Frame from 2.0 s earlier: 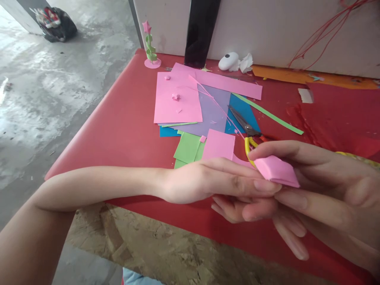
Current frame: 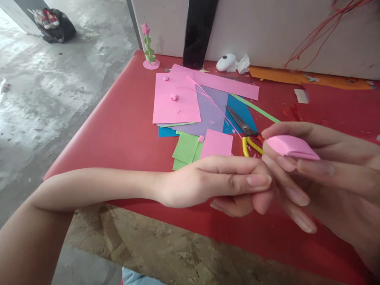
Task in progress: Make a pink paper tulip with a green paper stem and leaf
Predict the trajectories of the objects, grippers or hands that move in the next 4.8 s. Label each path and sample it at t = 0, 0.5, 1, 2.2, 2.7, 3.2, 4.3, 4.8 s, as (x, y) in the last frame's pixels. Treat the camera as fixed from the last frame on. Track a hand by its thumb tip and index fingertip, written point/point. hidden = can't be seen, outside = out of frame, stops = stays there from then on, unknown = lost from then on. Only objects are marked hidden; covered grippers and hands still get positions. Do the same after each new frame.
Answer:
folded pink paper star (tulip bud): (292, 147) (276, 158) (267, 159) (287, 150) (282, 154) (285, 168) (302, 176) (303, 163)
left hand: (276, 178)/(258, 210) (298, 214)/(262, 224) (273, 200)/(263, 225) (275, 154)/(247, 184) (264, 156)/(253, 174) (275, 163)/(250, 181) (313, 186)/(266, 197) (284, 174)/(256, 185)
right hand: (289, 159)/(268, 137) (281, 175)/(266, 140) (271, 167)/(260, 144) (293, 155)/(282, 136) (275, 165)/(288, 146) unknown

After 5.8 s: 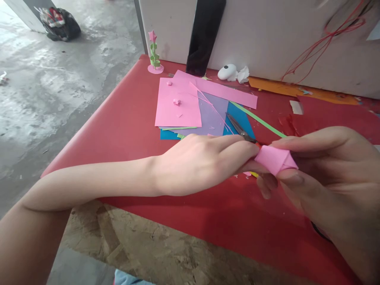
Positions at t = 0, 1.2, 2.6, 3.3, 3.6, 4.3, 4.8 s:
folded pink paper star (tulip bud): (276, 159) (276, 192) (289, 175) (274, 186) (283, 182) (271, 168) (272, 167)
left hand: (256, 163)/(239, 164) (245, 174)/(235, 194) (268, 182)/(244, 192) (261, 189)/(230, 209) (278, 194)/(250, 217) (275, 171)/(258, 198) (279, 175)/(251, 198)
right hand: (272, 170)/(280, 143) (263, 205)/(264, 187) (293, 180)/(283, 159) (277, 188)/(275, 180) (278, 181)/(285, 182) (274, 166)/(281, 173) (273, 167)/(274, 171)

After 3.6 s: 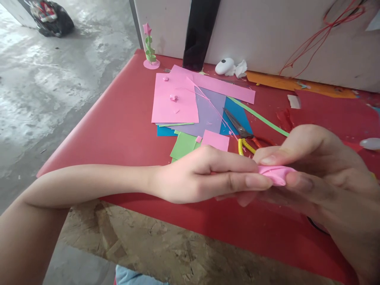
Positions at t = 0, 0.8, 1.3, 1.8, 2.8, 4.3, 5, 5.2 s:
folded pink paper star (tulip bud): (277, 174) (265, 161) (266, 160) (290, 143) (274, 158) (269, 189) (256, 175) (256, 185)
left hand: (271, 187)/(244, 210) (270, 164)/(251, 191) (273, 168)/(245, 191) (280, 172)/(236, 198) (265, 179)/(233, 170) (258, 197)/(235, 183) (253, 187)/(231, 170) (254, 194)/(232, 182)
right hand: (272, 174)/(279, 174) (268, 159)/(275, 166) (267, 159)/(269, 164) (283, 152)/(307, 127) (264, 172)/(289, 140) (260, 203)/(280, 187) (260, 176)/(268, 175) (261, 188)/(264, 187)

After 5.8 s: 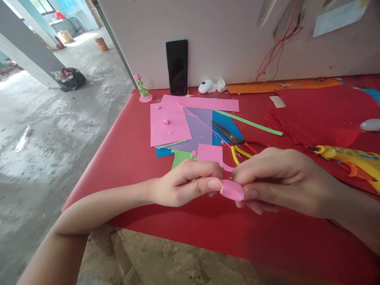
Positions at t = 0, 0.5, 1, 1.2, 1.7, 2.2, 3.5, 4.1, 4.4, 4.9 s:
folded pink paper star (tulip bud): (232, 190) (231, 195) (231, 178) (229, 182) (222, 196) (218, 170) (210, 153) (205, 153) stops
left hand: (224, 184)/(210, 196) (227, 190)/(212, 204) (232, 189)/(213, 186) (233, 192)/(212, 188) (222, 201)/(203, 210) (212, 160)/(203, 176) (210, 149)/(197, 161) (206, 148)/(196, 158) (206, 149)/(195, 157) (208, 152)/(196, 160)
right hand: (235, 194)/(239, 208) (232, 203)/(253, 226) (239, 184)/(239, 199) (238, 186)/(236, 204) (230, 199)/(243, 222) (231, 176)/(244, 195) (210, 155)/(219, 167) (206, 153)/(208, 162) (205, 154)/(207, 163) (205, 156)/(210, 166)

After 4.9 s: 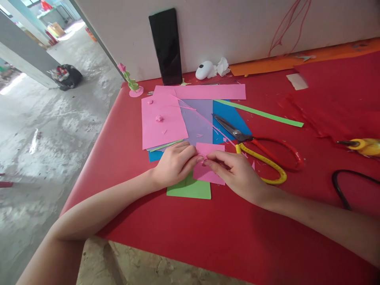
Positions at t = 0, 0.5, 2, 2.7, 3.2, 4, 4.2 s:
folded pink paper star (tulip bud): (201, 158) (202, 160) (204, 163) (204, 171) (205, 166) stops
left hand: (204, 157)/(192, 165) (204, 157)/(193, 165) (203, 163)/(196, 170) (206, 180)/(202, 172) (207, 173)/(194, 172) (204, 171)/(191, 179) (207, 168)/(191, 175)
right hand: (203, 160)/(209, 170) (203, 160)/(203, 170) (206, 166)/(211, 174) (209, 176)/(212, 180) (211, 169)/(212, 177) (209, 169)/(218, 182) (210, 166)/(221, 179)

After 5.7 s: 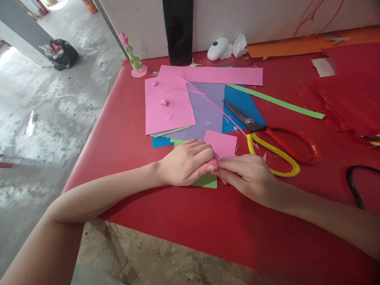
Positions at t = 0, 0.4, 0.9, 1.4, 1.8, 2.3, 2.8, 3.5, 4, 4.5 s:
folded pink paper star (tulip bud): (214, 163) (216, 167) (218, 160) (214, 162) (218, 161) (219, 167) (216, 151) (212, 145) (212, 151) (213, 151)
left hand: (218, 170)/(208, 169) (219, 176)/(212, 172) (218, 164)/(217, 167) (216, 165)/(222, 151) (218, 168)/(236, 154) (216, 174)/(234, 159) (218, 159)/(234, 140) (171, 95)/(167, 73) (148, 104)/(149, 85) (170, 110)/(171, 107)
right hand: (214, 165)/(225, 181) (213, 170)/(222, 183) (216, 166)/(229, 183) (220, 163)/(221, 170) (214, 162)/(216, 168) (217, 169)/(220, 179) (222, 153)/(221, 162) (218, 146)/(212, 154) (214, 147)/(211, 159) (215, 147)/(211, 158)

